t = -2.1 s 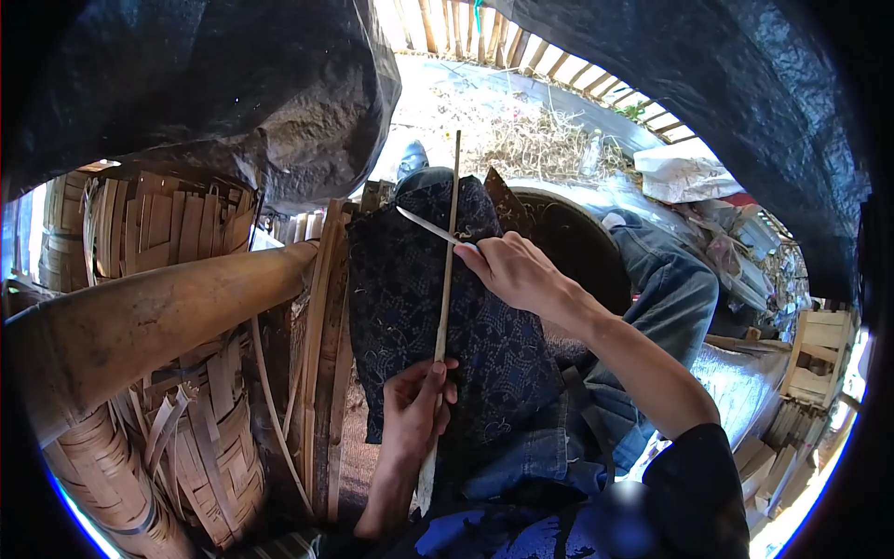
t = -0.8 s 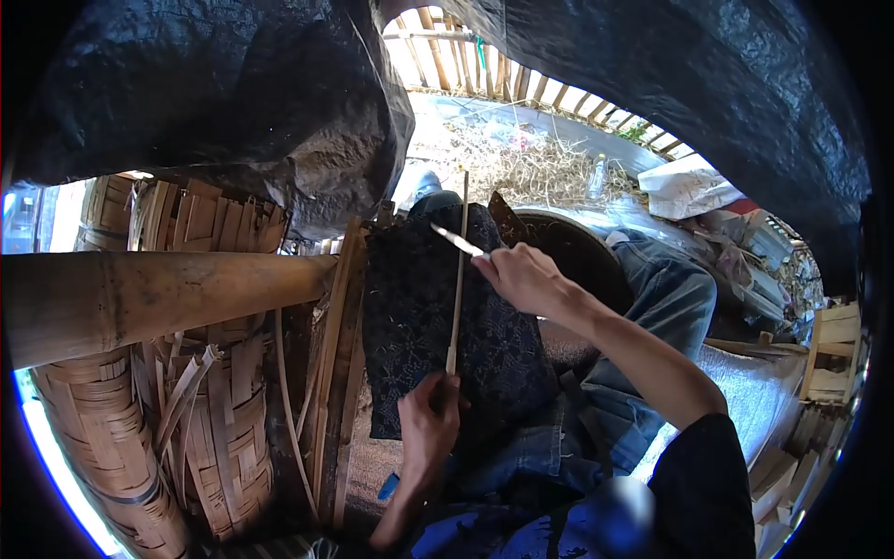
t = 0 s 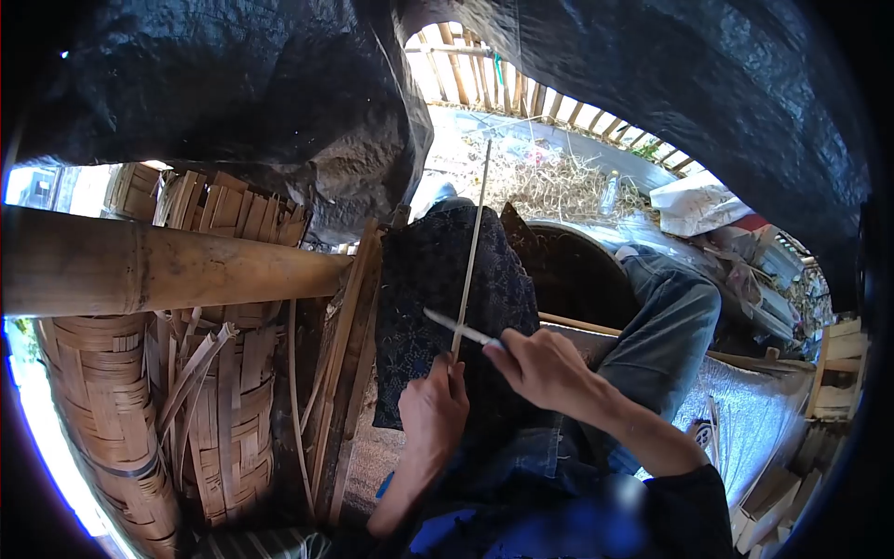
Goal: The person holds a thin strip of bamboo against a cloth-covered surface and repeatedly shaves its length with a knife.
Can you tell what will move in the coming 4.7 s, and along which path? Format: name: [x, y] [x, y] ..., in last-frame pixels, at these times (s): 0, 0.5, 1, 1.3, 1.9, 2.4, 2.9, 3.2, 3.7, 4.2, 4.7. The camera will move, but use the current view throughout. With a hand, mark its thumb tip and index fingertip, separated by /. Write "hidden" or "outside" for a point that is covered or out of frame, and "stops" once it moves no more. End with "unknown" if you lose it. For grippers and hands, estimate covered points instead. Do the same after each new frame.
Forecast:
thin bamboo strip: [461, 319] [442, 329] [451, 331] [459, 331] [456, 326] [455, 338] [452, 328] [452, 323] [454, 320] [458, 328] [455, 320]
knife with blue handle: [483, 340] [484, 343] [477, 343] [483, 296] [482, 341] [482, 281] [473, 338] [472, 320] [469, 313] [475, 308] [469, 288]
left hand: [461, 364]/[446, 361] [438, 355]/[447, 364] [451, 359]/[454, 369] [457, 359]/[456, 372] [457, 357]/[459, 370] [455, 359]/[456, 373] [451, 354]/[455, 369] stops
right hand: [491, 346]/[519, 355] [491, 350]/[512, 359] [482, 352]/[508, 360] [486, 305]/[511, 319] [488, 350]/[512, 359] [483, 292]/[505, 303] [478, 345]/[505, 354] [471, 331]/[502, 341] [479, 318]/[499, 323] [479, 317]/[508, 331] [474, 294]/[500, 309]

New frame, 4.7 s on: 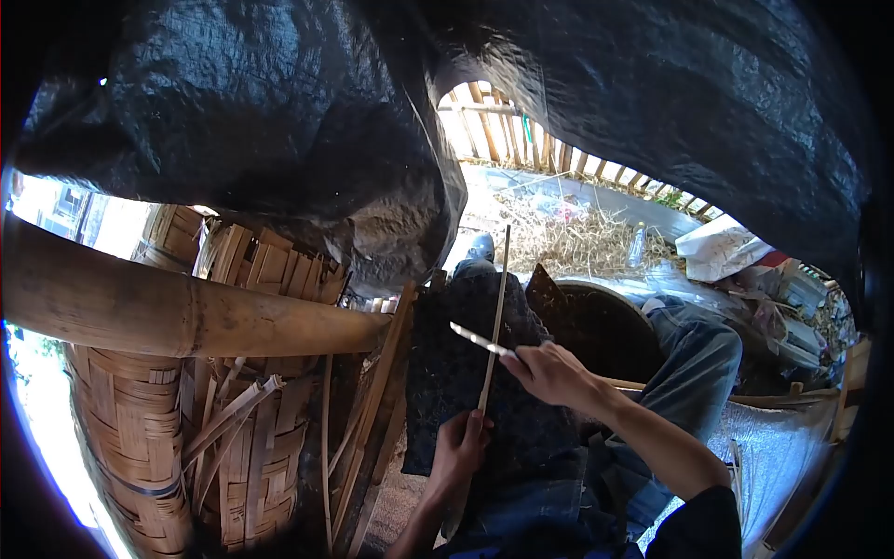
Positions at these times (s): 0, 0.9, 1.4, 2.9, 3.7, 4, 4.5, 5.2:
knife with blue handle: [501, 351] [543, 238] [505, 395] [499, 360] [505, 356] [497, 335] [498, 261] [527, 394]
left hand: [478, 409]/[489, 428] [479, 412]/[490, 428] [466, 405]/[480, 421] [466, 406]/[479, 421] [461, 408]/[477, 423] [456, 407]/[473, 421] [459, 409]/[475, 423] [498, 412]/[492, 421]
right hand: [506, 357]/[530, 370] [541, 239]/[545, 259] [510, 401]/[534, 408] [502, 366]/[529, 384] [509, 361]/[535, 380] [500, 342]/[530, 358] [505, 266]/[516, 287] [532, 404]/[557, 410]

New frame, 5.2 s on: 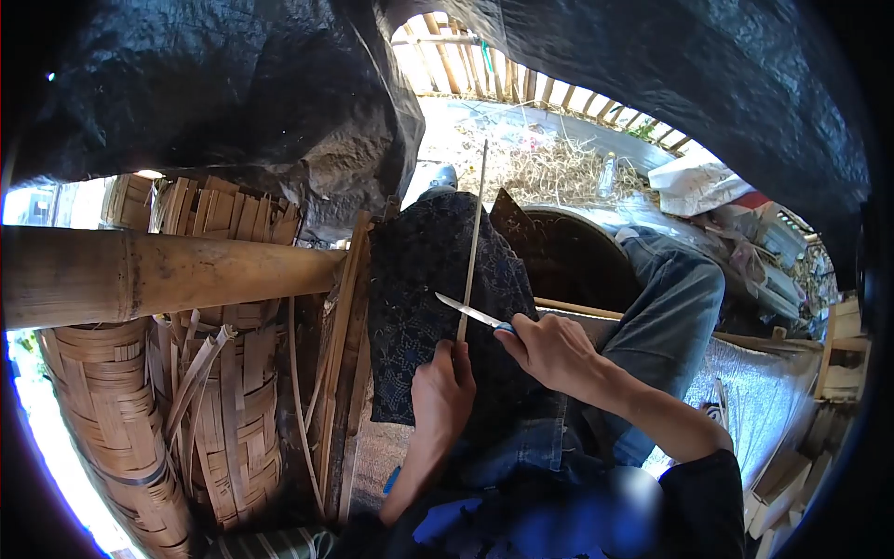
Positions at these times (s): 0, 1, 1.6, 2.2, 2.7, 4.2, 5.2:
thin bamboo strip: [465, 310] [471, 311] [467, 309] [436, 312] [434, 310] [441, 329] [456, 324]
knife with blue handle: [493, 323] [494, 281] [499, 189] [471, 268] [454, 239] [450, 273] [460, 309]
left hand: [463, 345]/[458, 355] [465, 352]/[462, 359] [462, 353]/[460, 361] [427, 340]/[442, 356] [423, 346]/[440, 360] [431, 352]/[447, 367] [455, 358]/[457, 364]
right hand: [499, 333]/[528, 340] [492, 289]/[520, 307] [497, 187]/[515, 212] [475, 274]/[505, 290] [461, 244]/[486, 261] [454, 281]/[483, 296] [465, 314]/[494, 332]

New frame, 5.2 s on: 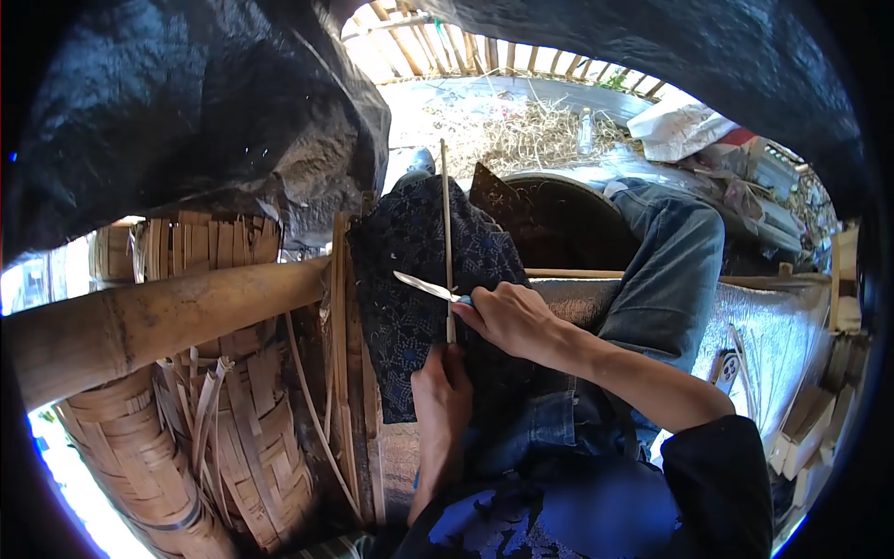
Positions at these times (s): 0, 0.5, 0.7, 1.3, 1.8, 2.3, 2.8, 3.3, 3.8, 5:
thin bamboo strip: [450, 313] [445, 311] [447, 314] [437, 319] [431, 318] [446, 322] [440, 326] [436, 319] [435, 334] [421, 309]
knife with blue handle: [451, 296] [464, 304] [454, 300] [455, 288] [444, 287] [450, 236] [456, 247] [460, 255] [450, 209] [466, 292]
left hand: [455, 348]/[458, 353] [444, 349]/[456, 364] [447, 358]/[457, 364] [438, 361]/[454, 375] [432, 362]/[450, 374] [440, 351]/[458, 362] [437, 361]/[455, 374] [436, 360]/[452, 376] [431, 390]/[450, 405] [409, 335]/[416, 336]
right hand: [456, 302]/[491, 314] [467, 314]/[505, 324] [457, 310]/[494, 319] [458, 295]/[498, 308] [447, 293]/[485, 308] [447, 241]/[482, 265] [459, 251]/[495, 271] [462, 258]/[501, 280] [455, 214]/[480, 232] [470, 301]/[503, 306]

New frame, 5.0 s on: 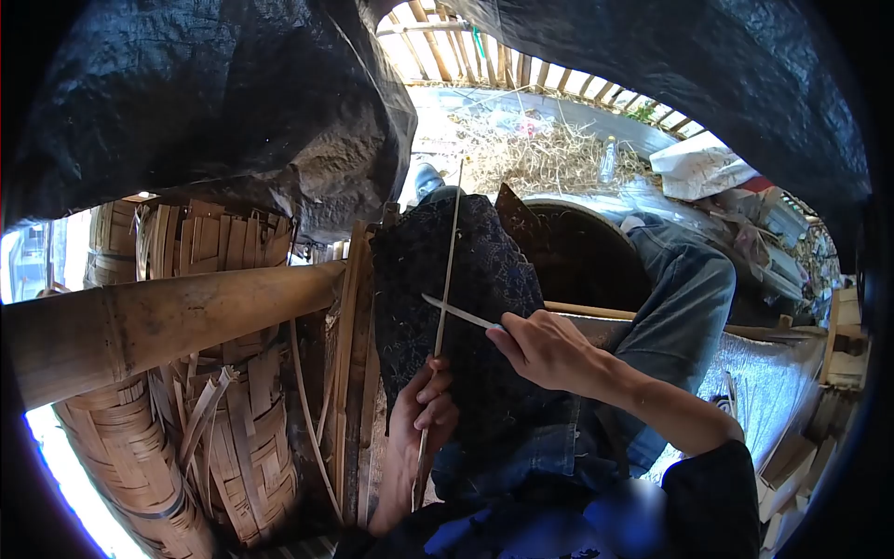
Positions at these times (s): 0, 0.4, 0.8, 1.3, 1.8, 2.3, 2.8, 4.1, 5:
thin bamboo strip: [440, 335] [440, 330] [438, 328] [445, 324] [447, 330] [443, 345] [445, 336] [450, 330] [472, 317]
knife with blue handle: [487, 324] [469, 308] [465, 300] [468, 226] [474, 269] [458, 219] [485, 223] [475, 288] [495, 324]
left hand: [423, 360]/[433, 363] [425, 368]/[434, 369] [424, 364]/[434, 367] [428, 362]/[439, 366] [432, 368]/[452, 382] [426, 389]/[445, 407] [439, 378]/[456, 393] [448, 361]/[462, 375] [469, 350]/[466, 360]
right hand: [491, 335]/[522, 342] [472, 318]/[508, 330] [466, 307]/[501, 317] [472, 228]/[498, 249] [478, 274]/[509, 289] [463, 224]/[495, 245] [490, 229]/[509, 254] [486, 298]/[511, 304] [497, 333]/[528, 338]

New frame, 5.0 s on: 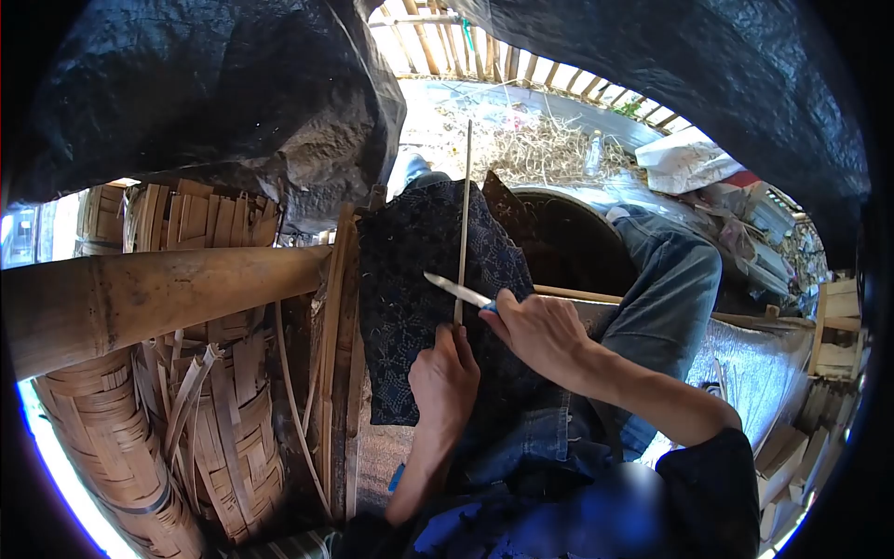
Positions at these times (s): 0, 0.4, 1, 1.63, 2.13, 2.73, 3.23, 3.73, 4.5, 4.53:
thin bamboo strip: [460, 296] [443, 298] [428, 325] [425, 320] [429, 316] [416, 332] [448, 310] stops
knife with blue handle: [483, 302] [483, 277] [464, 306] [467, 301] [451, 239] [496, 152] [466, 311] [476, 309] [518, 213] [505, 232]
left hand: [457, 329]/[454, 340] [441, 328]/[447, 340] [422, 331]/[440, 344] [417, 332]/[434, 343] [423, 338]/[439, 349] [412, 375]/[430, 391] [445, 361]/[449, 372] stops
right hand: [486, 311]/[517, 316] [490, 287]/[513, 296] [471, 313]/[502, 319] [467, 304]/[496, 313] [458, 239]/[488, 256] [490, 148]/[502, 174] [469, 317]/[502, 322] [477, 313]/[511, 324] [520, 214]/[530, 244] [510, 234]/[525, 259]

